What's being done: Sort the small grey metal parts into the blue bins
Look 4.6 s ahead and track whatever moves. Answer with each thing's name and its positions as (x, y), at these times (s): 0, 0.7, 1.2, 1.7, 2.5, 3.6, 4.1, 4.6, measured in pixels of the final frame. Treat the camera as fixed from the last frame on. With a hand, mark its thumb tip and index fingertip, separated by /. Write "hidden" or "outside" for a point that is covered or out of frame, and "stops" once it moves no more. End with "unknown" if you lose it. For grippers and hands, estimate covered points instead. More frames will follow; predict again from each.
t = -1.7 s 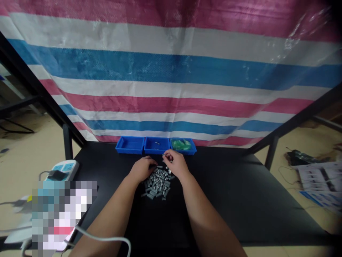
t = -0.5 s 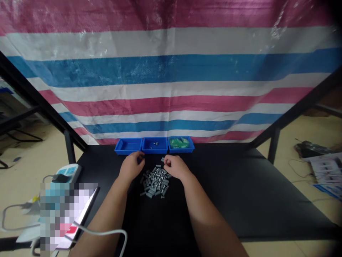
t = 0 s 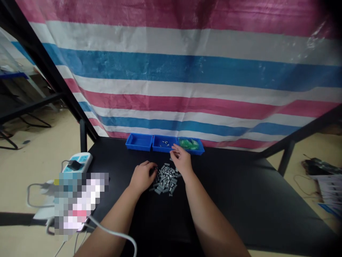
left hand: (156, 170)/(158, 167) (161, 146)/(161, 142) (159, 167)/(160, 166) (157, 167)/(159, 168) (160, 144)/(162, 142) (157, 158)/(158, 156) (157, 149)/(161, 148) (155, 174)/(159, 171)
right hand: (171, 152)/(172, 145) (171, 169)/(168, 168) (169, 159)/(168, 157) (171, 163)/(169, 162) (173, 165)/(171, 164) (169, 169)/(166, 167) (171, 167)/(168, 167) (169, 152)/(169, 146)

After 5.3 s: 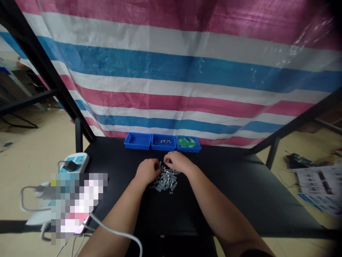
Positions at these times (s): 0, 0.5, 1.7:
left hand: (158, 169)/(159, 169) (157, 163)/(158, 164) (157, 159)/(158, 160)
right hand: (168, 161)/(165, 161) (168, 161)/(164, 161) (164, 168)/(162, 168)

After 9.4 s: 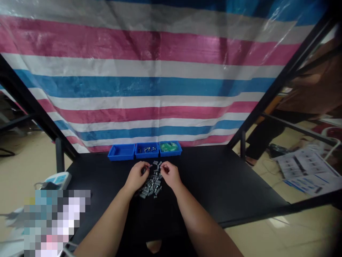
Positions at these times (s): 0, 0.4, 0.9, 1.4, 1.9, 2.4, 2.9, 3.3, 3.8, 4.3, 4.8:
small grey metal sleeve: hidden hidden hidden (124, 156) (126, 149) stops
left hand: (149, 169)/(151, 167) (143, 173)/(144, 166) (151, 168)/(152, 167) (129, 153)/(128, 154) (135, 156)/(136, 156) (145, 171)/(148, 168) (143, 165)/(141, 166) (128, 153)/(127, 152) (134, 157)/(134, 156) (145, 172)/(147, 171) (145, 169)/(147, 168)
right hand: (162, 168)/(161, 169) (165, 165)/(164, 166) (163, 163)/(163, 164) (155, 154)/(155, 149) (158, 158)/(156, 157) (165, 168)/(162, 165) (161, 161)/(160, 161) (154, 158)/(154, 150) (159, 158)/(157, 156) (156, 165)/(155, 162) (153, 163)/(152, 160)

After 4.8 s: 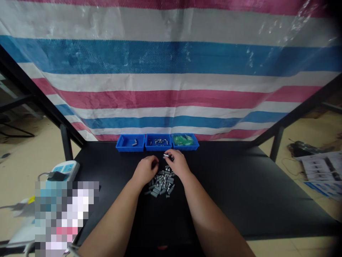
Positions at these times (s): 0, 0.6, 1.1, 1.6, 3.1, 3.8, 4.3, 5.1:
left hand: (157, 165)/(159, 163) (160, 156)/(159, 154) (137, 145)/(133, 147) (137, 145)/(134, 144) (149, 149)/(147, 148) (142, 151)/(141, 143) (146, 155)/(148, 149) (148, 152)/(147, 152)
right hand: (166, 157)/(165, 155) (159, 160)/(158, 157) (167, 146)/(166, 151) (168, 149)/(167, 149) (166, 155)/(166, 154) (176, 155)/(174, 155) (168, 168)/(164, 168) (165, 155)/(164, 154)

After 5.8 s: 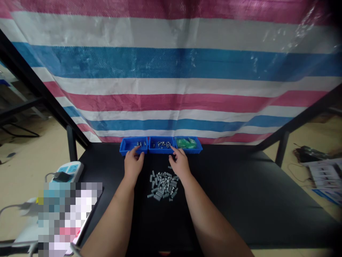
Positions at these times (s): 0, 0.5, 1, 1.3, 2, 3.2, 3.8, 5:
left hand: (144, 152)/(140, 146) (144, 153)/(142, 146) (167, 170)/(173, 167) (170, 168)/(173, 167) (146, 149)/(143, 148) (151, 172)/(158, 170) (154, 164)/(154, 163) (150, 153)/(150, 151)
right hand: (171, 155)/(170, 146) (174, 156)/(172, 149) (183, 169)/(181, 167) (177, 174)/(177, 173) (170, 156)/(171, 156) (177, 176)/(177, 175) (176, 171)/(175, 172) (174, 161)/(172, 161)

